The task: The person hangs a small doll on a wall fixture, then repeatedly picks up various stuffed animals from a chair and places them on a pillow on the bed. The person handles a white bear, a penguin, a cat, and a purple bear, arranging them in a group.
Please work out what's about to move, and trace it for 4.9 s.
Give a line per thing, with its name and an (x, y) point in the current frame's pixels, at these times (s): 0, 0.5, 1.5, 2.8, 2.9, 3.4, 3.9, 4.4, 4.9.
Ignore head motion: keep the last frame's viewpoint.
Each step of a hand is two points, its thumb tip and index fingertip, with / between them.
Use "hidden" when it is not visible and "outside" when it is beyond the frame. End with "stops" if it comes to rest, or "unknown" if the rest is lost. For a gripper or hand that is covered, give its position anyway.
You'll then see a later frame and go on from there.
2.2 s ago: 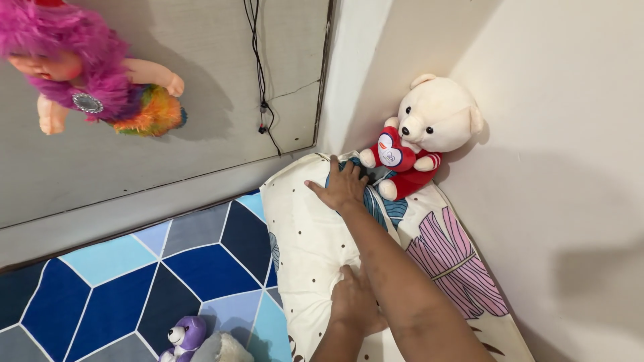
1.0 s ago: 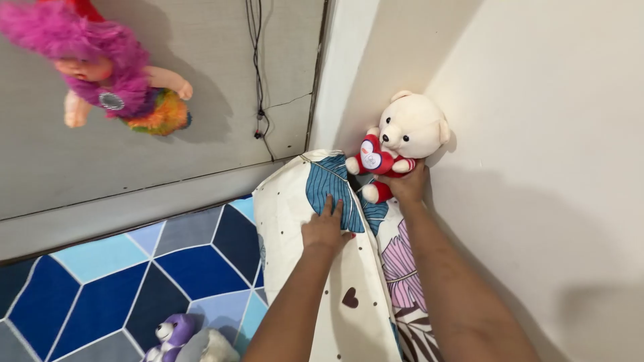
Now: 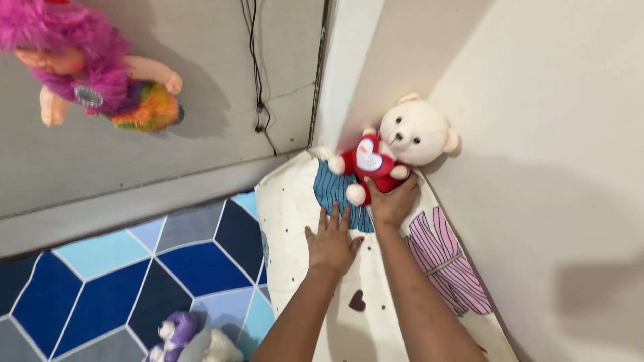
white teddy bear in red outfit: (390, 151) (374, 158) stops
plush penguin with red heart: (211, 348) (211, 348) (211, 348) (211, 348) (211, 348) (211, 348) (234, 356) (227, 334) (418, 187)
left hand: (360, 240)/(346, 205) (368, 342)/(340, 303) outside outside outside outside outside outside (388, 270)/(383, 222)
right hand: (367, 179)/(411, 168) (337, 305)/(349, 271) outside/(373, 345) outside outside outside outside/(207, 354) outside/(249, 325) (404, 214)/(446, 210)

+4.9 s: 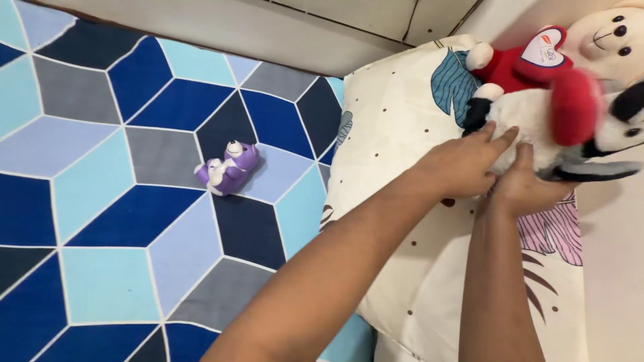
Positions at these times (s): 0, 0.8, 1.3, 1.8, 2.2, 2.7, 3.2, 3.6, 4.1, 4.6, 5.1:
plush penguin with red heart: (551, 126) (543, 122) (540, 121) (527, 118) (527, 118) (527, 118) (527, 118) hidden hidden hidden hidden
left hand: (493, 176)/(520, 125) (481, 188)/(499, 134) (471, 185)/(488, 133) (446, 184)/(467, 155) (382, 232)/(398, 199) (327, 263)/(337, 231) (256, 274)/(259, 239) (158, 329)/(152, 291) outside outside outside
right hand: (530, 139)/(579, 154) (520, 133)/(565, 146) (501, 131)/(569, 160) (458, 172)/(495, 165) (387, 236)/(404, 205) (336, 263)/(342, 230) (264, 269)/(267, 232) (169, 320)/(167, 279) outside outside outside

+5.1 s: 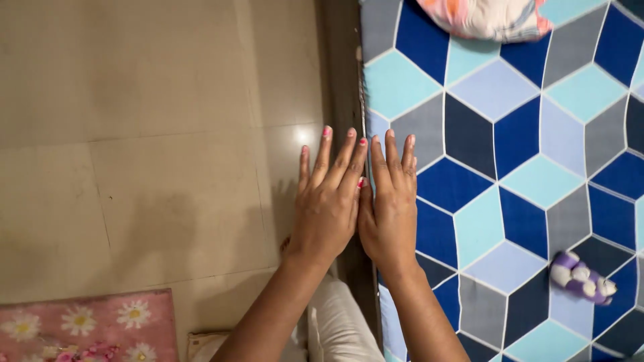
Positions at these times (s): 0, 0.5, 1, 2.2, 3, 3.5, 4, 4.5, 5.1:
left hand: (361, 180)/(364, 138) (266, 83)/(249, 4) outside unknown
right hand: (365, 180)/(375, 139) (275, 76)/outside outside unknown

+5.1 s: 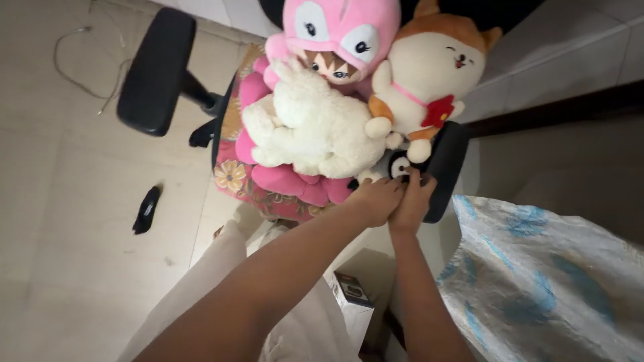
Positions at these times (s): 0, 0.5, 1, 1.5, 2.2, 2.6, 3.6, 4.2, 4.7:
plush penguin with red heart: (390, 173) (395, 185) (395, 202) (321, 179) (61, 275) outside outside outside outside
left hand: (385, 211)/(400, 190) (382, 212)/(394, 188) (386, 254)/(384, 165) (323, 226)/(259, 146) outside outside outside outside outside
right hand: (400, 182)/(408, 172) (401, 193)/(413, 190) (411, 184)/(420, 179) (282, 177)/(287, 152) outside outside outside outside outside

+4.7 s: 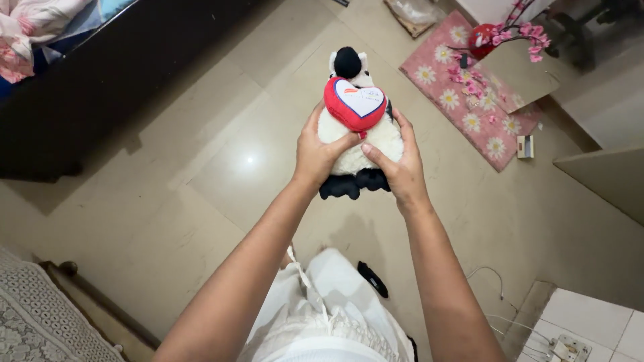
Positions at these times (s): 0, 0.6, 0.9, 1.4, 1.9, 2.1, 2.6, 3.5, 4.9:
plush penguin with red heart: (355, 123) outside outside outside outside outside outside outside outside
left hand: (358, 137)/(336, 97) outside outside outside outside outside outside outside outside
right hand: (366, 147)/(391, 110) (352, 9)/outside outside outside outside outside outside outside outside

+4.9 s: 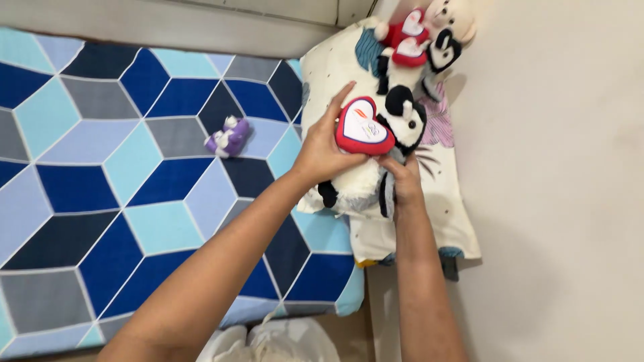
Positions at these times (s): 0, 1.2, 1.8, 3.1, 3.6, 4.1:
plush penguin with red heart: (368, 151) (426, 104) (421, 101) stops
left hand: (367, 154)/(352, 90) (405, 135)/(413, 100) (404, 133)/(405, 95) (396, 138)/(407, 102) (410, 145)/(416, 122) (403, 177)/(415, 152)
right hand: (379, 155)/(389, 131) (432, 115)/(452, 102) (425, 108)/(454, 101) (408, 123)/(456, 117) (412, 146)/(458, 121) (407, 175)/(419, 147)

